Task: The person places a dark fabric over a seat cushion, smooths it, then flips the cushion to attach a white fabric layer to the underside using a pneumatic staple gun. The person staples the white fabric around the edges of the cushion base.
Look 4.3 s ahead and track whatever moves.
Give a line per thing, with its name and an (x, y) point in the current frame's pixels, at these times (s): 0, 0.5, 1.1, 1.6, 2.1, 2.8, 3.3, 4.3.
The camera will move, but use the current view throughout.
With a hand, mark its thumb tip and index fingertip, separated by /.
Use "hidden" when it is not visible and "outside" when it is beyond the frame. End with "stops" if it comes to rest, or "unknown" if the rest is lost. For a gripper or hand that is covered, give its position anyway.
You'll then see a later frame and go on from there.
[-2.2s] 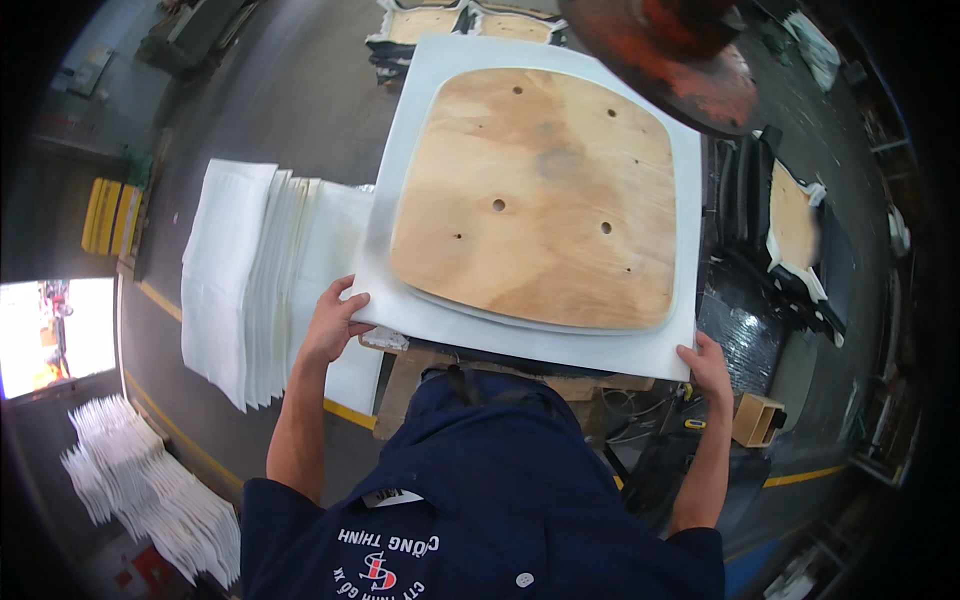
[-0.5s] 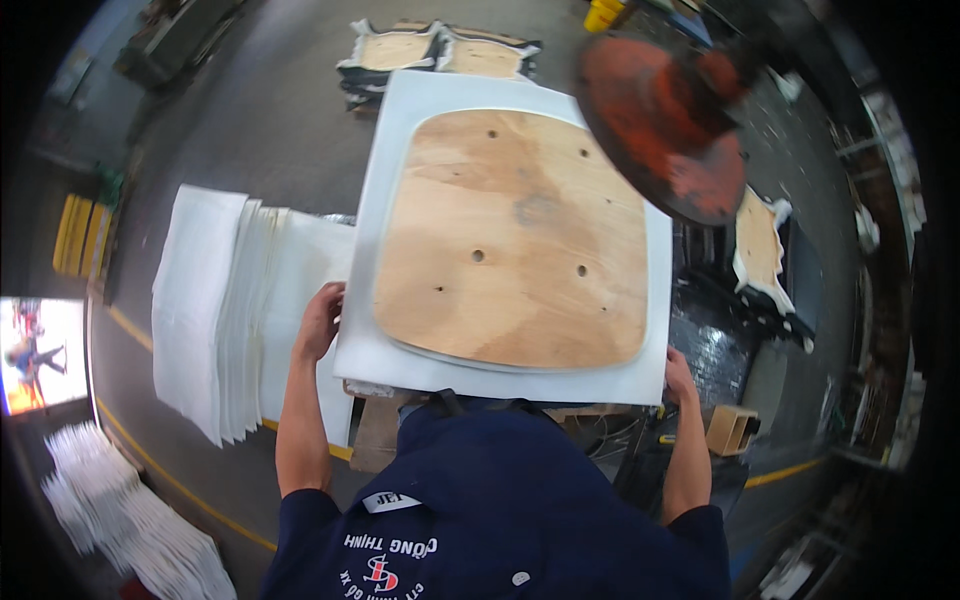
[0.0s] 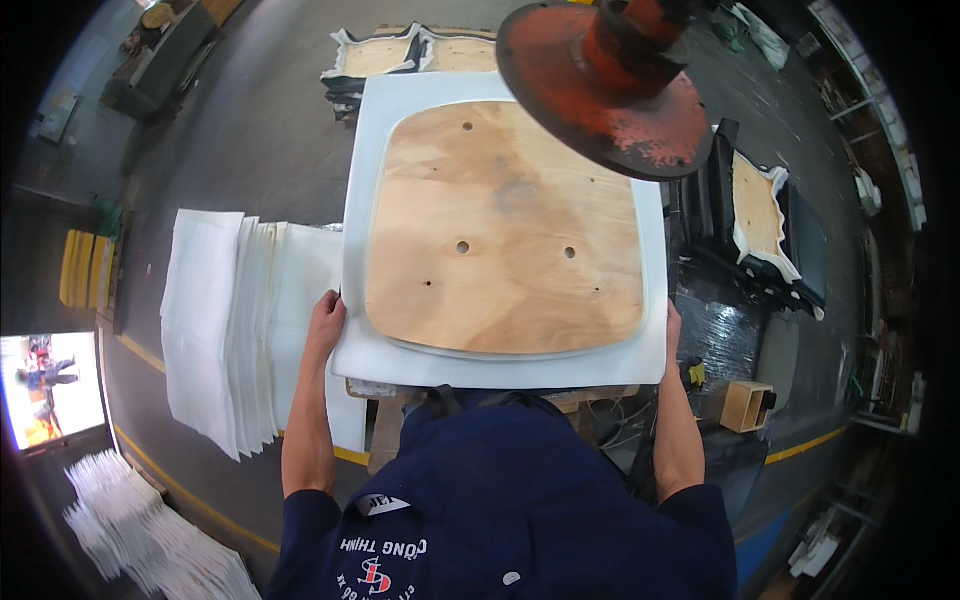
left hand: (344, 297)/(346, 303) (339, 295)/(352, 292) (345, 317)/(352, 315) (324, 314)/(331, 318) (361, 229)/(350, 226) (365, 216)/(363, 218) (370, 219)/(367, 222) (352, 315)/(356, 307)
right hand: (656, 301)/(648, 293) (652, 306)/(642, 301) (649, 326)/(646, 320) (674, 337)/(670, 339) (662, 267)/(671, 260) (673, 264)/(667, 260) (662, 266)/(658, 266) (650, 352)/(639, 343)

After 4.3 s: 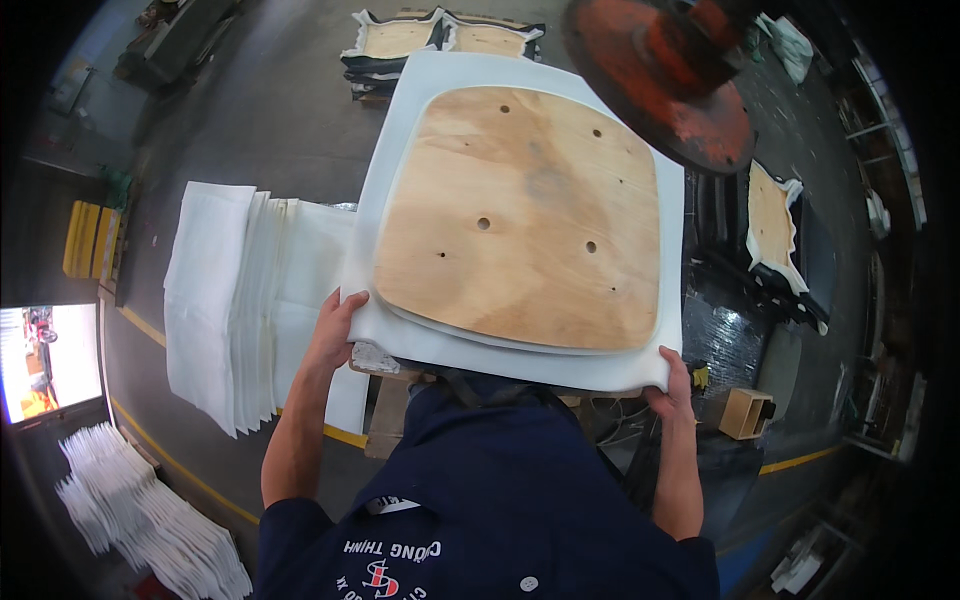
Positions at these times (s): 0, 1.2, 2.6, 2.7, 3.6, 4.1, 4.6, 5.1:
left hand: (365, 292)/(369, 284) (424, 182)/(392, 159) (426, 164)/(413, 141) (426, 163)/(413, 142) (422, 170)/(405, 149) (421, 169)/(403, 149) (421, 167)/(403, 145) (422, 177)/(411, 150)
right hand: (661, 348)/(650, 338) (648, 233)/(667, 221) (650, 227)/(661, 212) (651, 224)/(662, 210) (639, 225)/(662, 217) (650, 208)/(661, 195) (651, 210)/(662, 198) (641, 219)/(652, 199)

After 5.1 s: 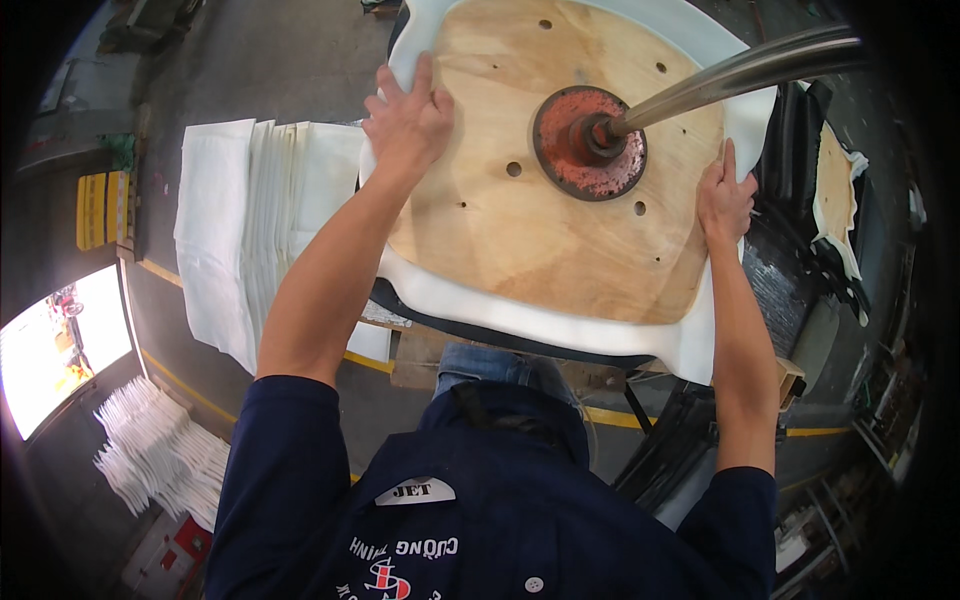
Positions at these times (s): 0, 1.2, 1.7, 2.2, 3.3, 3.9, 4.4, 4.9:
plywood seat cushion with white padding and dark cover: (558, 160) (561, 150) (570, 144) (572, 145) (570, 149) (584, 153) (589, 167) (599, 163)
left hand: (439, 92)/(423, 59) (448, 104)/(437, 69) (456, 101)/(447, 61) (325, 177)/(323, 159) (616, 325)/(629, 340) (627, 322)/(612, 350) (624, 346)/(616, 368) (613, 329)/(602, 344)
right hand: (716, 165)/(728, 143) (698, 174)/(716, 155) (697, 182)/(717, 167) (688, 325)/(688, 314) (644, 329)/(638, 346) (649, 312)/(638, 315) (656, 356)/(651, 372) (664, 323)/(649, 338)

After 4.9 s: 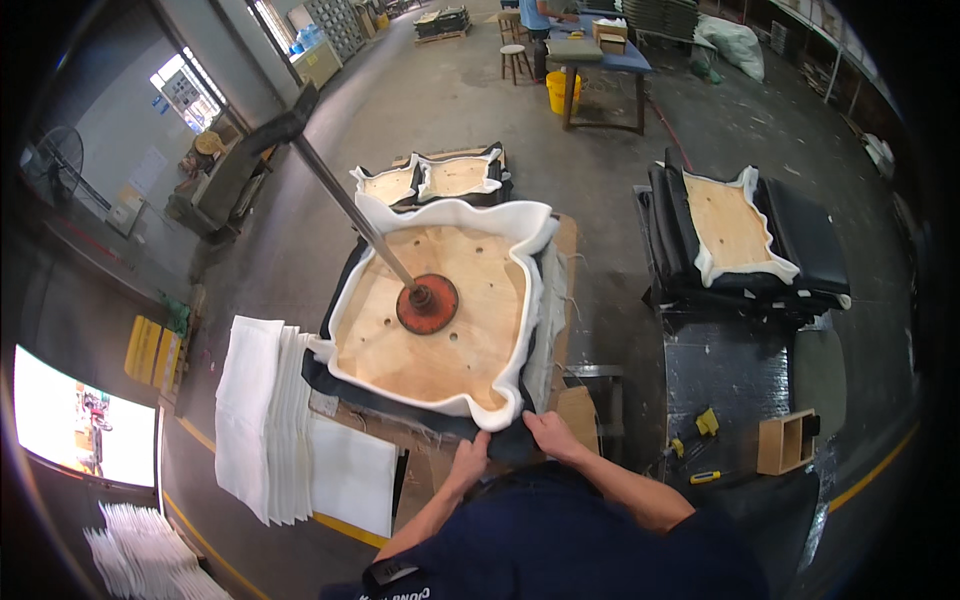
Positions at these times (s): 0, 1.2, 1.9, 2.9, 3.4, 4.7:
left hand: (484, 428)/(490, 448) (447, 451)/(459, 473) (411, 461)/(416, 469) (465, 448)/(478, 473) (462, 453)/(472, 472) (443, 459)/(443, 456)
right hand: (524, 413)/(529, 435) (552, 420)/(567, 440) (462, 467)/(463, 478) (486, 450)/(493, 472) (477, 471)/(488, 485) (467, 463)/(468, 473)

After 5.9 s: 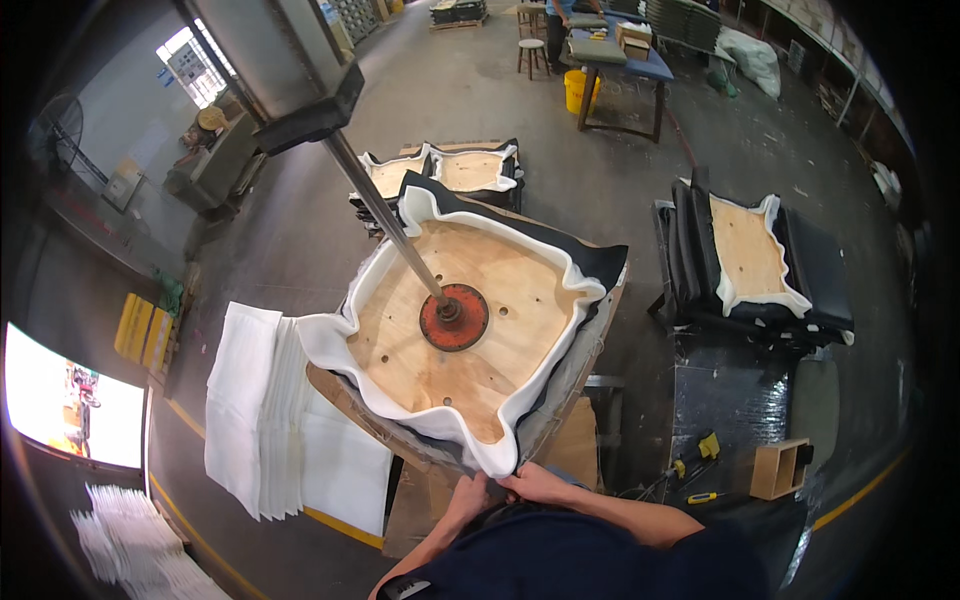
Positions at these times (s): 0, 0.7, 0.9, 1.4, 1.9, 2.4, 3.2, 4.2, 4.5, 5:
plywood seat cushion with white padding and dark cover: (458, 327) (449, 329) (452, 329) (453, 327) (450, 323) (449, 323) (451, 327) (446, 333) (438, 330) (445, 322)
left hand: (483, 466)/(487, 494) (511, 458)/(517, 483) (489, 477)/(499, 498) (368, 457)/(376, 454) (456, 458)/(465, 470) (469, 453)/(476, 477) (457, 467)/(473, 482) (433, 473)/(444, 490) (391, 468)/(385, 479) (434, 432)/(430, 426)
right hand: (494, 479)/(504, 494) (524, 463)/(532, 485) (572, 431)/(576, 444) (558, 426)/(544, 440) (455, 472)/(449, 486) (475, 461)/(471, 478) (467, 475)/(466, 481) (458, 473)/(469, 479) (487, 444)/(476, 433) (463, 442)/(457, 430)

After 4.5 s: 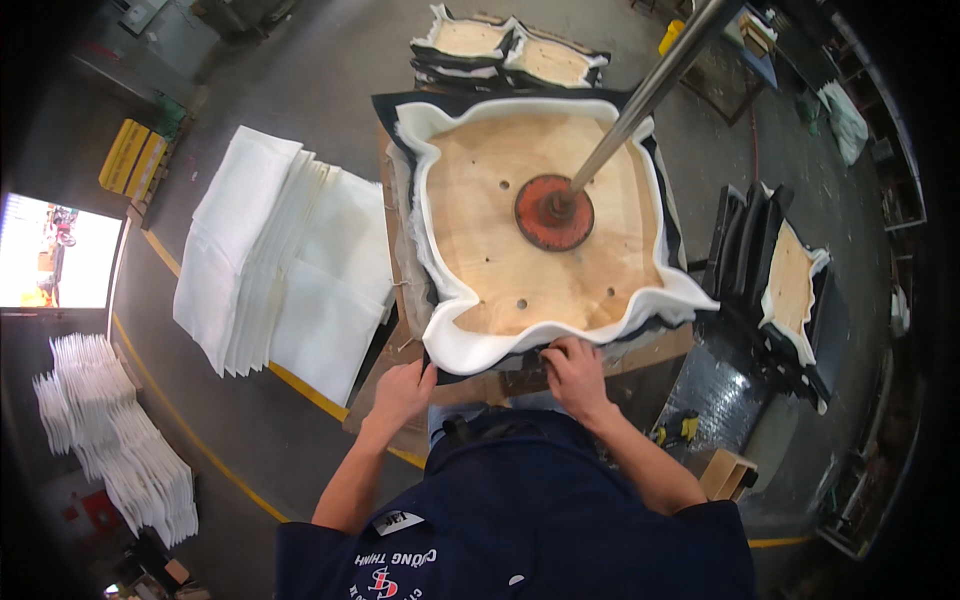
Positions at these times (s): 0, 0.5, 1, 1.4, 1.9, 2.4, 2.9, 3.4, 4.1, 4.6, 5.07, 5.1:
plywood seat cushion with white padding and dark cover: (540, 225) (548, 219) (548, 211) (546, 216) (547, 213) (544, 218) (550, 212) (547, 218) (575, 222) (583, 229) (583, 219) (583, 216)
left hand: (435, 368)/(420, 377) (500, 339)/(496, 331) (492, 349)/(482, 344) (524, 358)/(529, 348) (538, 347)/(528, 339) (546, 364)/(545, 354) (562, 352)/(555, 342) (549, 359)/(543, 351) (521, 363)/(527, 314) (561, 351)/(569, 320) (545, 344)/(545, 314) (543, 343)/(543, 312)
right hand: (552, 368)/(547, 354) (519, 355)/(518, 341) (524, 349)/(517, 342) (558, 374)/(555, 359) (558, 347)/(556, 341) (580, 377)/(578, 366) (579, 354)/(578, 347) (597, 359)/(597, 351) (631, 349)/(634, 343) (594, 466)/(589, 464) (642, 440)/(655, 444) (650, 436)/(665, 444)

